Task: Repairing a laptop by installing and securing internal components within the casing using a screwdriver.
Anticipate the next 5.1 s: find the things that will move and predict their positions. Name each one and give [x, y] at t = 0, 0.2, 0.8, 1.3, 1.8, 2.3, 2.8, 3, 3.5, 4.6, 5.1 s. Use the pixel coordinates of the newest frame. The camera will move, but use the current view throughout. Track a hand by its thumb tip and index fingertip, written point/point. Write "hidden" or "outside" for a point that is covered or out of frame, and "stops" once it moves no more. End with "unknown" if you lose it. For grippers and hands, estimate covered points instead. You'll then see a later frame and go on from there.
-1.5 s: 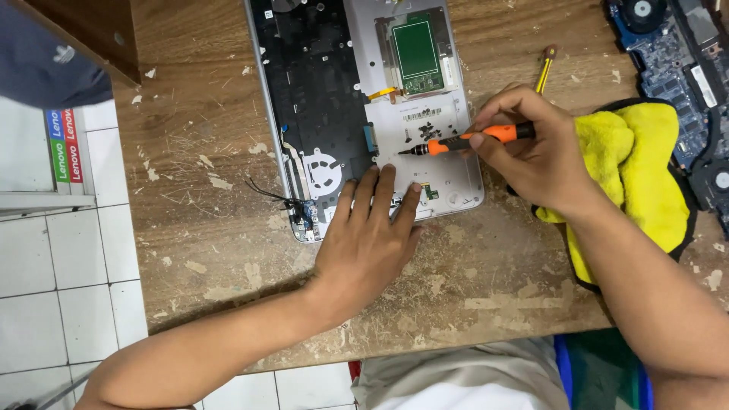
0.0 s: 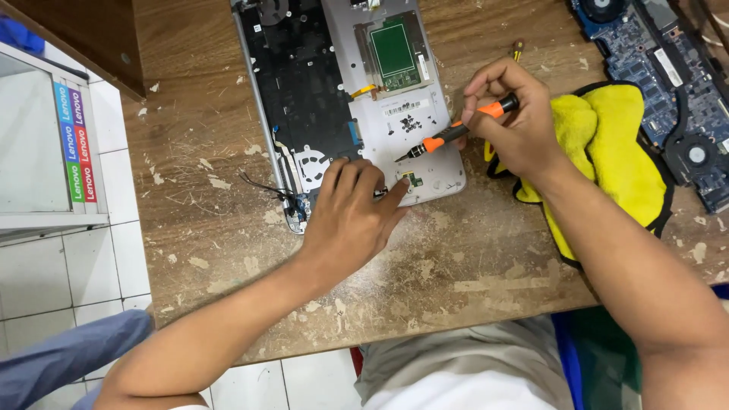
silver laptop casing: [347, 105] [346, 100] [341, 91] stops
left hand: [405, 208]/[401, 181] [407, 201]/[400, 176] [411, 200]/[397, 173] [399, 182]/[397, 170] [398, 180]/[392, 170] [394, 177]/[387, 168] [391, 174]/[387, 163] stops
right hand: [461, 111]/[470, 97] [462, 110]/[471, 96] [459, 113]/[467, 101] [457, 117]/[463, 108] [456, 117]/[463, 110] [444, 142]/[459, 111] [449, 136]/[466, 110] [448, 138]/[467, 116] [451, 137]/[472, 117] [447, 139]/[467, 122] [445, 151]/[464, 123]

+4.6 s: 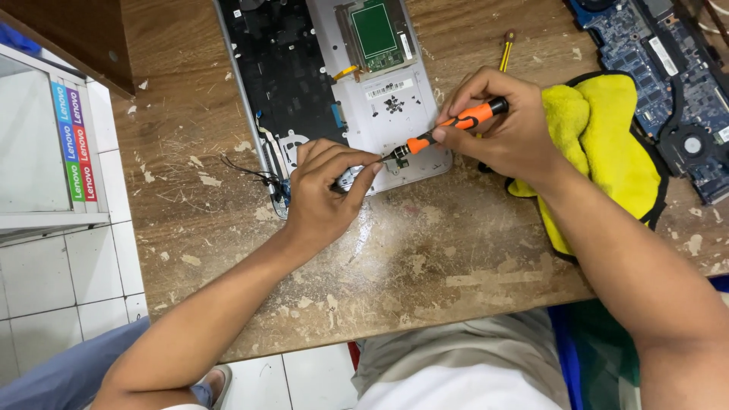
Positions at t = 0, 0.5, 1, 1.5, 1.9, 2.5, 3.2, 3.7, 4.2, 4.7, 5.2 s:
orange and black screwdriver: [445, 131] [443, 132] [442, 133] [441, 135] [443, 134] [469, 111] [428, 141] [419, 144] [404, 159] stops
left hand: [380, 168]/[379, 162] [380, 167]/[376, 161] [379, 165]/[375, 161] [379, 166]/[375, 161] [382, 167]/[375, 162] [400, 189]/[378, 157] [402, 193]/[393, 173] [397, 190]/[388, 170] [395, 191]/[388, 174] stops
right hand: [434, 133]/[454, 115] [433, 145]/[450, 117] [430, 138]/[449, 112] [430, 139]/[446, 111] [429, 139]/[449, 107] [460, 113]/[500, 53] [423, 157]/[451, 109] [412, 160]/[430, 120] [408, 173]/[404, 139] [402, 178]/[394, 146] [405, 175]/[405, 145]

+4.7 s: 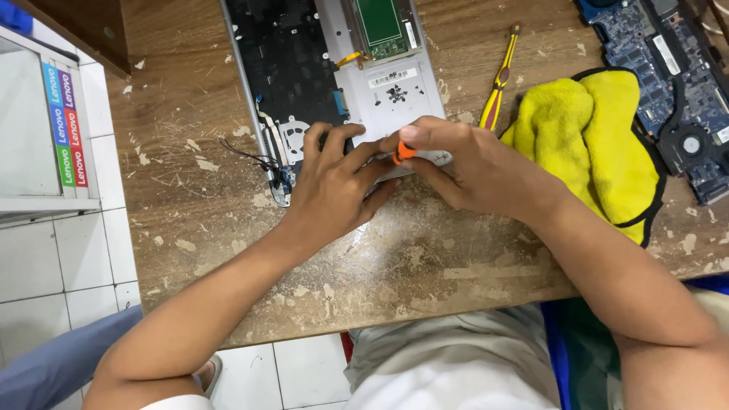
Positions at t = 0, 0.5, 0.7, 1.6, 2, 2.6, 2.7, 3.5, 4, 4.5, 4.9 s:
orange and black screwdriver: [404, 151] [408, 149] [407, 150] [405, 148] [403, 148] [406, 150] [402, 154] [411, 144] [413, 141] [425, 128] [429, 122]
left hand: [397, 182]/[386, 168] [400, 183]/[391, 169] [400, 183]/[390, 169] [399, 183]/[387, 168] [401, 183]/[390, 171] [401, 182]/[391, 169] [402, 181]/[390, 164] [402, 180]/[384, 144] stops
right hand: [406, 167]/[401, 132] [408, 165]/[411, 132] [399, 167]/[402, 134] [405, 161]/[400, 127] [403, 162]/[397, 126] [400, 161]/[395, 119] [398, 163]/[391, 133] [405, 162]/[411, 118] [407, 158]/[421, 112] [416, 150]/[444, 93] [417, 143]/[452, 82]

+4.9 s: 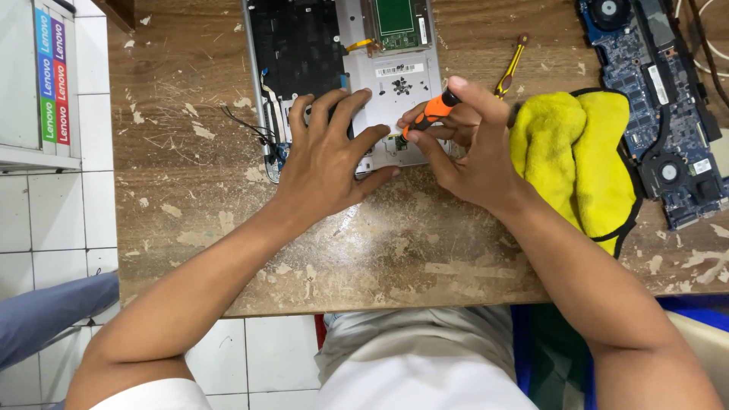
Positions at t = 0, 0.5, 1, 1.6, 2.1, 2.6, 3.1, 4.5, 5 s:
orange and black screwdriver: [429, 114] [426, 121] [419, 135] [415, 145] [418, 146] [414, 155] [416, 158] stops
silver laptop casing: [339, 59] [339, 64] [338, 70] [344, 82] stops
left hand: [394, 169]/[382, 134] [393, 173]/[378, 141] [401, 184]/[377, 152] [413, 193]/[383, 161] [399, 175]/[388, 147] [374, 145]/[381, 129] [398, 133]/[406, 122] [441, 171]/[427, 148] [435, 173]/[430, 155]
right hand: [415, 134]/[456, 76] [410, 143]/[450, 83] [404, 154]/[435, 98] [397, 165]/[417, 116] [403, 166]/[423, 120] [402, 174]/[415, 130] [406, 180]/[424, 149] [409, 182]/[413, 152] [422, 175]/[408, 154]

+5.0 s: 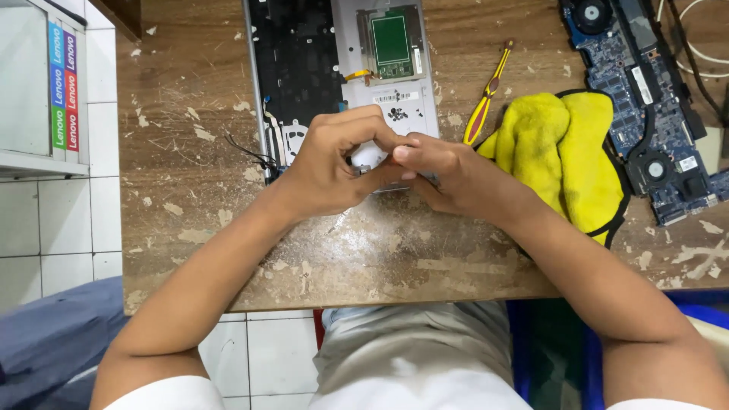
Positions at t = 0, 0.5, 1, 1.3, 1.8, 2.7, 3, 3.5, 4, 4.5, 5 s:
orange and black screwdriver: [399, 159] [396, 159] [391, 163] [397, 161] [391, 164] [413, 120] [430, 113] [434, 113] stops
left hand: [418, 169]/[414, 152] [410, 163]/[416, 142] [418, 170]/[396, 153] [417, 170]/[399, 161] [406, 178]/[408, 149] [350, 125]/[355, 120] [367, 147]/[370, 141] [369, 144]/[367, 144] [373, 144]/[371, 145] [375, 143]/[372, 146] [378, 142]/[374, 145]
right hand: [411, 174]/[395, 152] [401, 173]/[392, 144] [404, 177]/[377, 149] [412, 173]/[392, 146] [403, 176]/[387, 149] [397, 133]/[442, 102] [414, 127]/[473, 80] [414, 126]/[479, 77] [419, 130]/[477, 77] [419, 129]/[473, 76] [420, 124]/[479, 70]

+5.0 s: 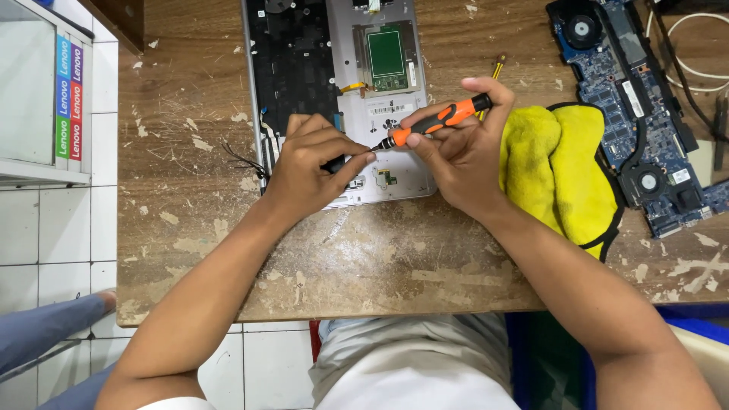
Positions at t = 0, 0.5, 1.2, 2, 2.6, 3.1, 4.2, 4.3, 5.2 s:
left hand: [373, 153]/[369, 156] [378, 165]/[369, 158] [379, 164]/[368, 157] [381, 168]/[365, 160] [382, 169]/[365, 160] [384, 167]/[365, 160] [375, 156]/[370, 154] stops
right hand: [414, 136]/[470, 84] [408, 138]/[459, 86] [407, 137]/[456, 80] [405, 138]/[459, 81] [404, 140]/[456, 84] [405, 139]/[459, 81] [412, 134]/[467, 80] [412, 134]/[467, 83] [409, 137]/[461, 81]

